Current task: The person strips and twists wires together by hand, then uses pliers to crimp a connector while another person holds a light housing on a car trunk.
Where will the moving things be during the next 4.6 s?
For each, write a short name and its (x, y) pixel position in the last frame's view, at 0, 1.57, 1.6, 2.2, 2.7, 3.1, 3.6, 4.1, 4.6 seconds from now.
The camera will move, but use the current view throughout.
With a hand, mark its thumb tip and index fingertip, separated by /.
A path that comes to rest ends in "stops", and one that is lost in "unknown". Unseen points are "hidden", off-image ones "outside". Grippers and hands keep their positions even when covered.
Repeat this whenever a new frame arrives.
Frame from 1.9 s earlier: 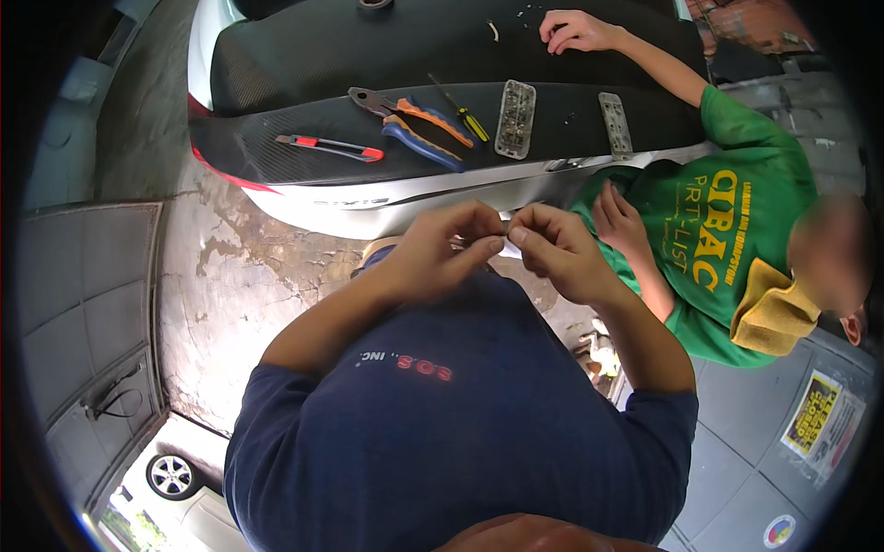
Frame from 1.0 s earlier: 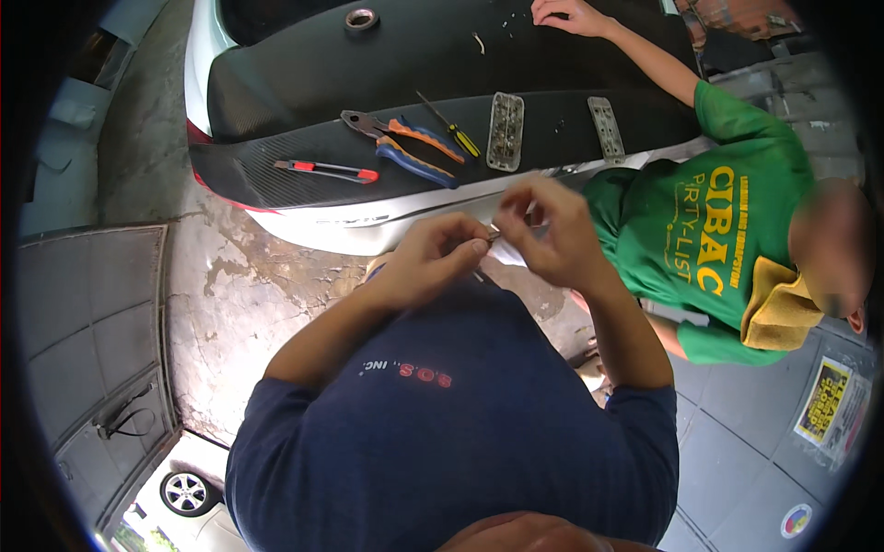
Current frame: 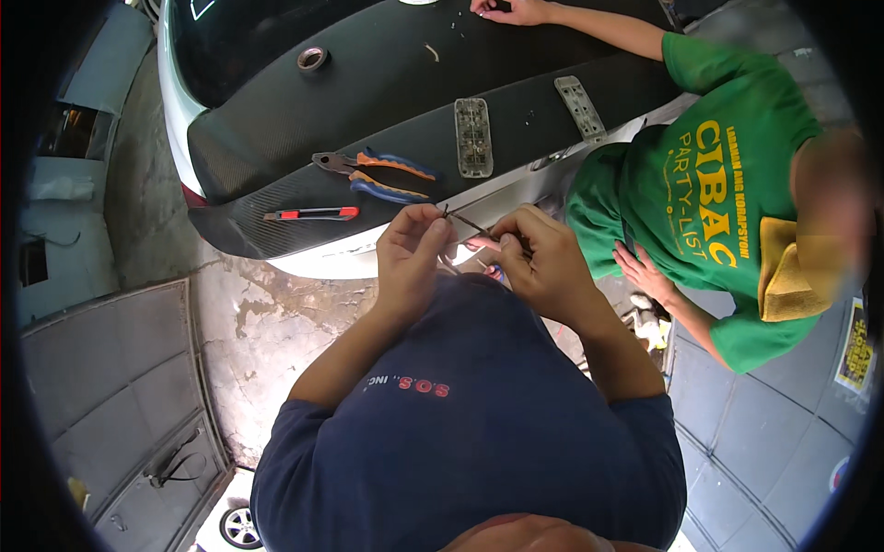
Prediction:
yellow and black screwdriver: (486, 235) (509, 196) (508, 194) (410, 122) (408, 139) stops
short two-core electrical wire: (445, 221) (442, 226) (430, 227) (419, 237) (462, 253) (485, 214) (484, 204) (491, 212) (489, 177)
left hand: (442, 226)/(442, 218) (446, 253)/(440, 226) (435, 247)/(429, 222) (411, 244)/(406, 220) (452, 233)/(447, 206) (494, 226)/(495, 210) (483, 200)/(488, 198) (484, 187)/(489, 193) (493, 184)/(483, 177)
right hand: (507, 242)/(502, 239) (516, 243)/(505, 231) (524, 220)/(513, 206) (418, 137)/(419, 115) (476, 274)/(478, 248) (505, 202)/(501, 189) (536, 120)/(529, 103) (521, 135)/(520, 127) (502, 141)/(500, 132)

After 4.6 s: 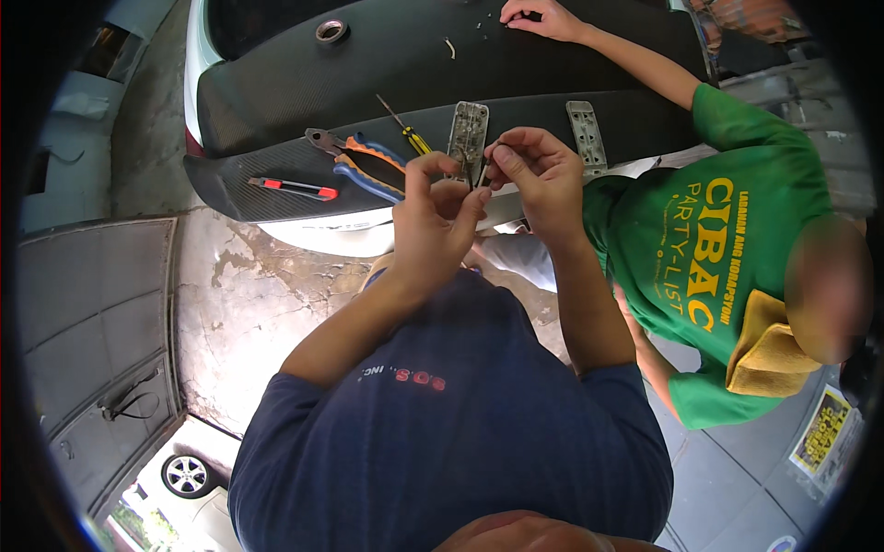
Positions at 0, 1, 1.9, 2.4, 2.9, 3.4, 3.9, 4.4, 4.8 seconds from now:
short two-core electrical wire: (479, 184) (483, 160) (480, 186) (490, 194) (488, 193) (494, 189) stops
left hand: (481, 192)/(473, 183) (466, 190)/(475, 171) (472, 191)/(476, 191) (483, 207)/(481, 197) (485, 231)/(481, 179) (490, 215)/(496, 183) (497, 216)/(498, 184) (494, 217)/(497, 184) (478, 211)/(487, 172)
right hand: (500, 150)/(501, 141) (499, 156)/(497, 149) (493, 195)/(492, 182) (498, 200)/(499, 179) (498, 172)/(501, 165) (497, 165)/(499, 155) (504, 166)/(506, 161) (500, 166)/(505, 159) (496, 159)/(506, 154)

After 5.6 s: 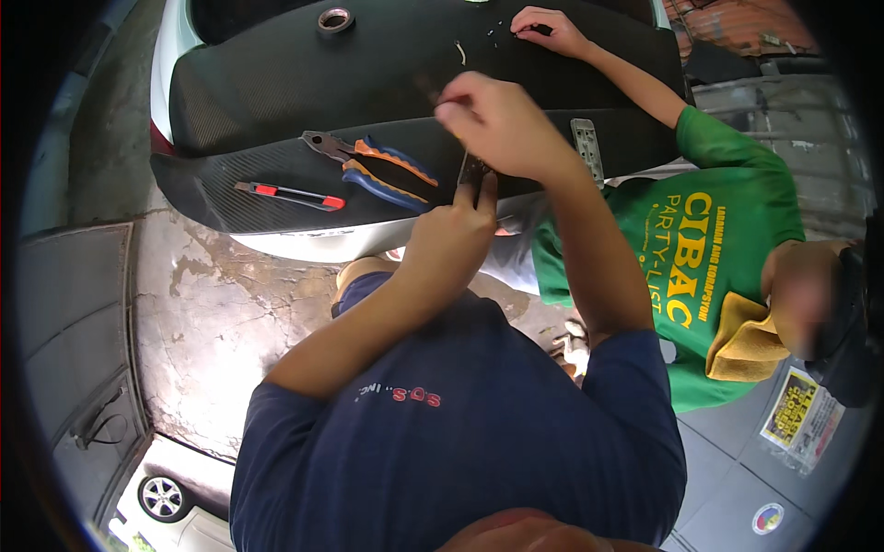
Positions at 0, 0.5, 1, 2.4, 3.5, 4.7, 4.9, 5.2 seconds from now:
yellow and black screwdriver: (434, 95) (556, 164) (544, 170) (522, 173) (521, 179) hidden hidden (542, 178)
gray rectangular housing with metal contacts: (472, 166) (483, 152) (484, 152) (483, 161) (486, 164) (491, 162) (490, 162) (490, 169)
left hand: (473, 225)/(482, 181) (475, 223)/(486, 177) (478, 225)/(487, 180) (476, 230)/(486, 187) (475, 231)/(483, 192) (489, 200)/(483, 194) stops
right hand: (453, 115)/(460, 112) (577, 174)/(573, 160) (565, 178)/(563, 164) (542, 169)/(558, 162) (532, 168)/(548, 152) (523, 182)/(541, 169) (525, 180)/(532, 165) (529, 190)/(535, 170)

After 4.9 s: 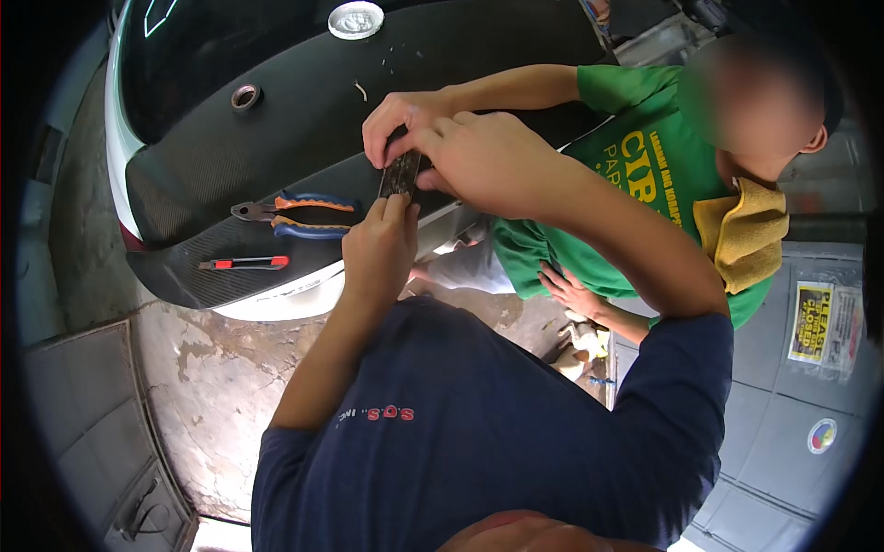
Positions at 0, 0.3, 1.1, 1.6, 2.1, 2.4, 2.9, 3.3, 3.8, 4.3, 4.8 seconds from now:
yellow and black screwdriver: hidden (425, 169) (439, 183) (439, 185) (439, 186) (427, 190) (427, 183) (426, 184) (428, 182) (495, 191) (459, 207)
short two-core electrical wire: hidden hidden hidden hidden hidden hidden hidden hidden hidden (400, 207) (398, 225)
left hand: (415, 211)/(406, 207) (418, 213)/(409, 203) (419, 216)/(412, 204) (420, 221)/(413, 206) (420, 223)/(415, 204) (421, 222)/(415, 203) (415, 227)/(414, 205) (415, 227)/(414, 208) (419, 221)/(415, 206) (410, 214)/(376, 171) (408, 230)/(368, 179)
right hand: (420, 178)/(426, 162) (430, 186)/(431, 166) (450, 197)/(479, 185) (454, 194)/(469, 186) (463, 191)/(462, 182) (451, 195)/(450, 185) (452, 191)/(446, 179) (452, 186)/(447, 178) (444, 175)/(443, 168) (467, 203)/(472, 213) (420, 218)/(423, 222)

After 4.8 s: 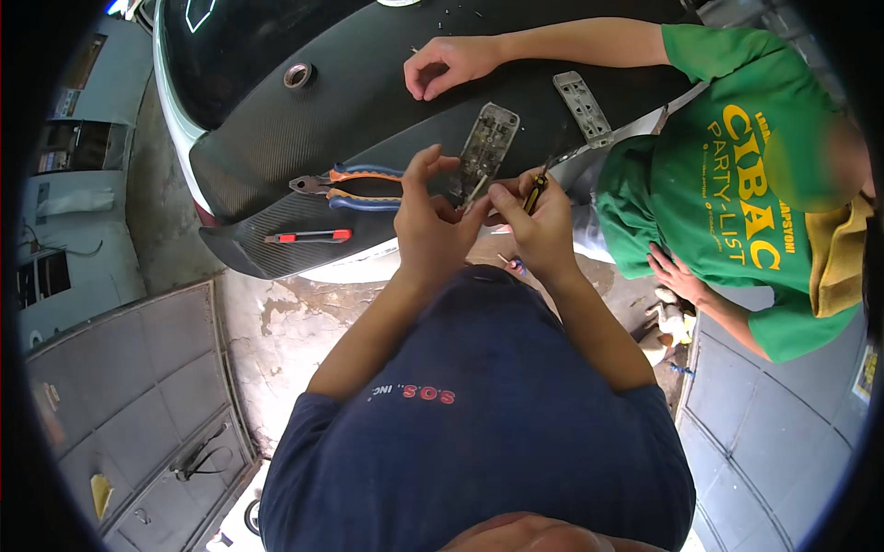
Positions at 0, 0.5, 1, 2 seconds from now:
yellow and black screwdriver: (541, 177) (552, 183) (551, 184) (531, 205)
short two-core electrical wire: (472, 196) (481, 209) (488, 219) (478, 230)
gray rectangular housing with metal contacts: (485, 149) (498, 160) (496, 163) (468, 176)
left hand: (484, 201)/(434, 148) (491, 215)/(466, 171) (479, 218)/(475, 185) (477, 210)/(488, 193)
right hand: (497, 189)/(502, 193) (496, 206)/(527, 205) (497, 208)/(527, 201) (487, 232)/(508, 216)

